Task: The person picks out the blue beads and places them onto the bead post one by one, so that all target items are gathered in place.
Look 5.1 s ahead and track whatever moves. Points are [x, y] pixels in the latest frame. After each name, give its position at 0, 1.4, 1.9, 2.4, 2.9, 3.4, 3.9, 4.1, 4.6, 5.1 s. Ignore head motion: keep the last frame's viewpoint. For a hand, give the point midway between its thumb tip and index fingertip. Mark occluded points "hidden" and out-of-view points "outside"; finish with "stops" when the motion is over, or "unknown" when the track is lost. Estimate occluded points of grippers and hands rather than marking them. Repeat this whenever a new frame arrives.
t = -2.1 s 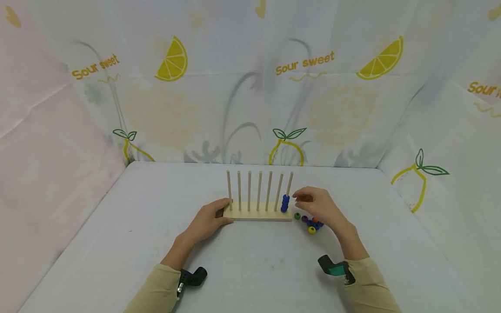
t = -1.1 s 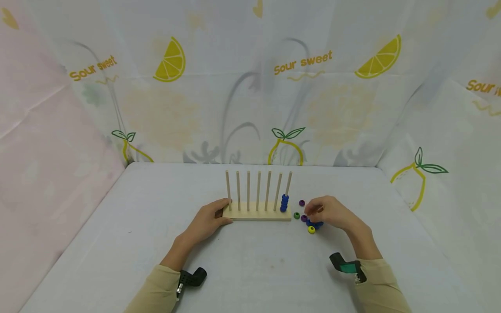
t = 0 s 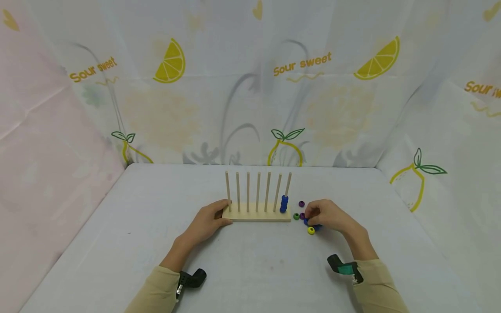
blue bead: [306, 221] [306, 216] [306, 209] [305, 204] [306, 197] [306, 192] [305, 187] [303, 186] [301, 183] [300, 180]
right hand: [303, 222] [302, 217] [302, 212] [300, 206] [302, 198] [301, 194] [300, 188] [299, 187] [296, 185] [294, 181]

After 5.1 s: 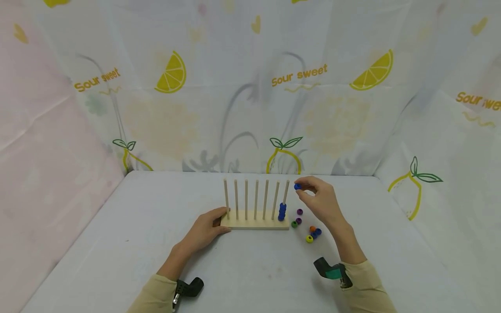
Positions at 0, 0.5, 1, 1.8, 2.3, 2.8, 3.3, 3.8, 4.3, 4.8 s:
blue bead: [297, 187] [298, 184] [295, 180] [290, 180] [288, 180] [287, 182] [287, 184] [285, 190] [285, 196] [283, 199]
right hand: [292, 188] [292, 184] [290, 181] [284, 181] [283, 182] [283, 183] [282, 185] [281, 191] [280, 196] [279, 202]

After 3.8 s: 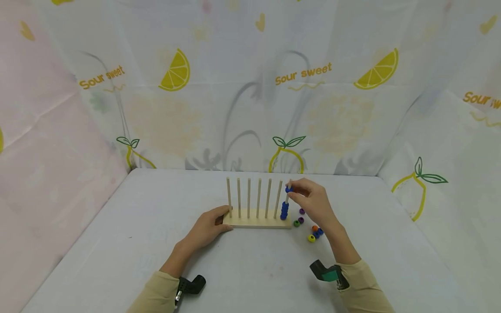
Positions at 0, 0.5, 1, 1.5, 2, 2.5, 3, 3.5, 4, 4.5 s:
blue bead: [288, 190] [287, 195] [285, 198] stops
right hand: [283, 190] [282, 195] [281, 201] [281, 204] [281, 205] [283, 204] [289, 201] [299, 204] [304, 209] [308, 218]

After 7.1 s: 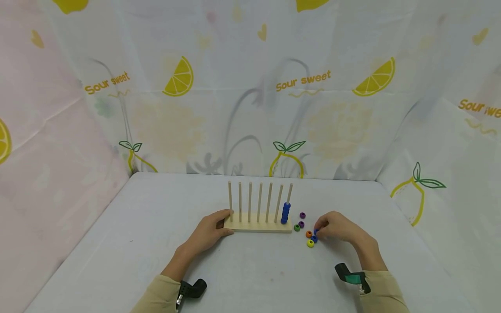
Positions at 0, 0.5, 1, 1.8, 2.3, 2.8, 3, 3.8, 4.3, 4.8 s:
blue bead: [315, 232] [315, 227] [314, 215] [311, 205] [310, 200] [308, 195] [305, 194] [300, 185] [297, 183] [293, 182]
right hand: [312, 235] [311, 231] [309, 217] [306, 207] [305, 201] [302, 196] [300, 195] [295, 187] [292, 185] [288, 184]

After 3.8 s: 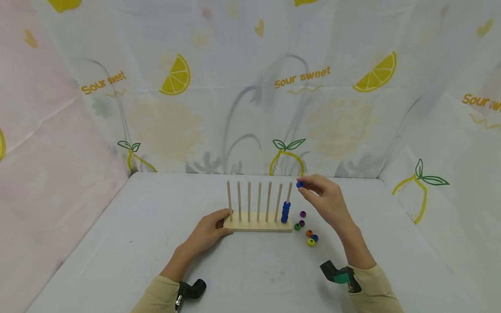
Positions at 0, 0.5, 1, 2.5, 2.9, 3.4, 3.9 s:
blue bead: [300, 184] [296, 182] [293, 181] [289, 191] [288, 195] [288, 198] [287, 200]
right hand: [295, 186] [292, 184] [288, 183] [284, 192] [283, 197] [283, 200] [282, 203]

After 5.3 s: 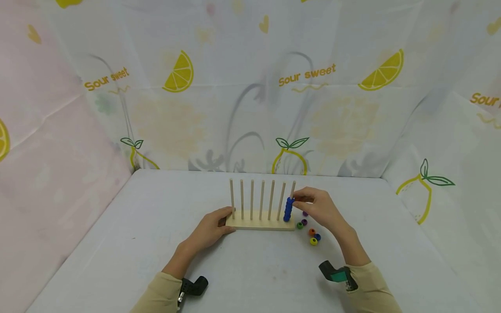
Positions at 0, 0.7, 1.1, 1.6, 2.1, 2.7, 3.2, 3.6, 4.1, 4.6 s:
right hand: [288, 202] [295, 207] [298, 212] [302, 222] [309, 228] [315, 239] stops

